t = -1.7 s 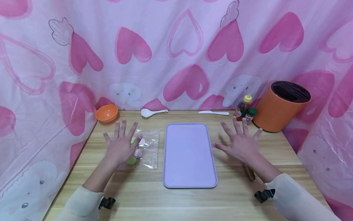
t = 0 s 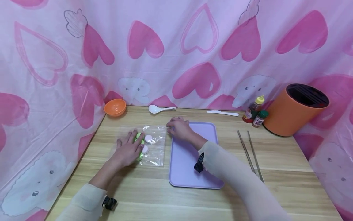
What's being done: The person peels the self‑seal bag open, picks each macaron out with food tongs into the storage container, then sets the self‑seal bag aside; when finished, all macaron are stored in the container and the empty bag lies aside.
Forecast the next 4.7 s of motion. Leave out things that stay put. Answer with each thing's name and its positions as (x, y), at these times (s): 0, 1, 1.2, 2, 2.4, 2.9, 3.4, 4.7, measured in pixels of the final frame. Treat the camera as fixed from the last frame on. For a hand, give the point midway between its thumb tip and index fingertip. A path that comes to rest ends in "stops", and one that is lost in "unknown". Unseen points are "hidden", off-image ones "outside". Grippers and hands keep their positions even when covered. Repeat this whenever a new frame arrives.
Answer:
left hand: (143, 139) (156, 141) unknown
right hand: (166, 129) (166, 129) (166, 129) (167, 130) (169, 129) (163, 132) (167, 133) (165, 148)

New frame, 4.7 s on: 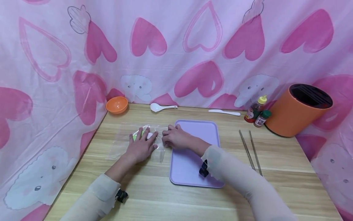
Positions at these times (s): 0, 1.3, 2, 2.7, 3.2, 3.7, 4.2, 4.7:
left hand: (157, 139) (156, 138) (141, 135) (134, 138) stops
right hand: (166, 146) (167, 162) (171, 170) (173, 168) (194, 154) (230, 143) (252, 154) (253, 157)

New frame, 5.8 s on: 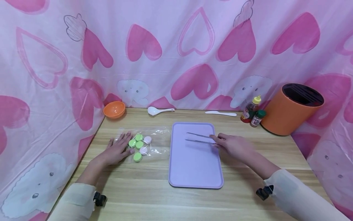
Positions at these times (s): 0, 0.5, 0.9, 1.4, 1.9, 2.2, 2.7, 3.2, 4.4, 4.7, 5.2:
metal food tongs: (208, 140) (191, 140) (181, 139) (170, 140) (167, 139) (166, 140) (173, 137) (188, 134) (199, 132) (200, 132) (194, 135)
pink macaron: (147, 140) (147, 140) (147, 140) (147, 140) (147, 140) (146, 140) (153, 137) (167, 132) (179, 130) stops
right hand: (214, 144) (195, 143) (183, 142) (175, 142) (170, 142) (170, 142) (176, 140) (190, 137) (201, 135) (202, 135) (197, 137)

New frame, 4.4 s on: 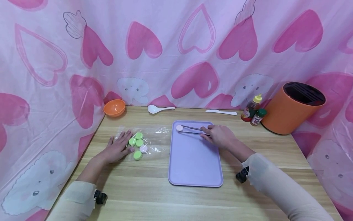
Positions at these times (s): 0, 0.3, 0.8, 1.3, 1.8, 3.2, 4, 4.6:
metal food tongs: (200, 131) (200, 131) (194, 133) (184, 137) (175, 141) (164, 147) (172, 142) (188, 134)
pink macaron: (143, 149) (143, 149) (143, 149) (143, 149) (143, 149) (143, 149) (151, 143) (167, 132)
right hand: (202, 134) (202, 134) (197, 136) (186, 140) (178, 143) (169, 148) (175, 144) (191, 137)

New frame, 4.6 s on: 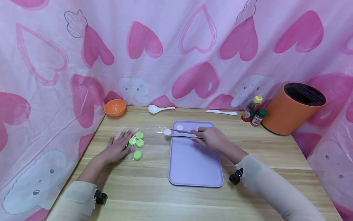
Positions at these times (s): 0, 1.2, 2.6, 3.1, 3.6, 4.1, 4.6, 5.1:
metal food tongs: (189, 134) (208, 133) (204, 132) (189, 138) (177, 142) (166, 144) (161, 143) (162, 143)
pink macaron: (168, 132) (187, 129) stops
right hand: (192, 137) (210, 136) (207, 135) (191, 141) (179, 144) (170, 146) (165, 146) (165, 146)

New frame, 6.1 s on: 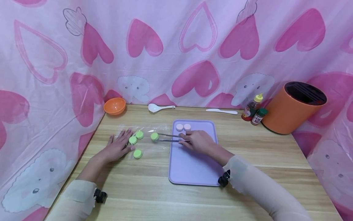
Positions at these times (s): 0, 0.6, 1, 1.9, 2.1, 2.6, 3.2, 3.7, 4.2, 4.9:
metal food tongs: (176, 139) (194, 134) (208, 132) (216, 135) (217, 135) (217, 135) (197, 139) (181, 141) (167, 138) (160, 137)
green macaron: (154, 136) (172, 129) (187, 126) (196, 128) stops
right hand: (179, 141) (198, 137) (212, 135) (221, 139) (221, 139) (221, 138) (200, 141) (182, 143) (169, 141) (163, 139)

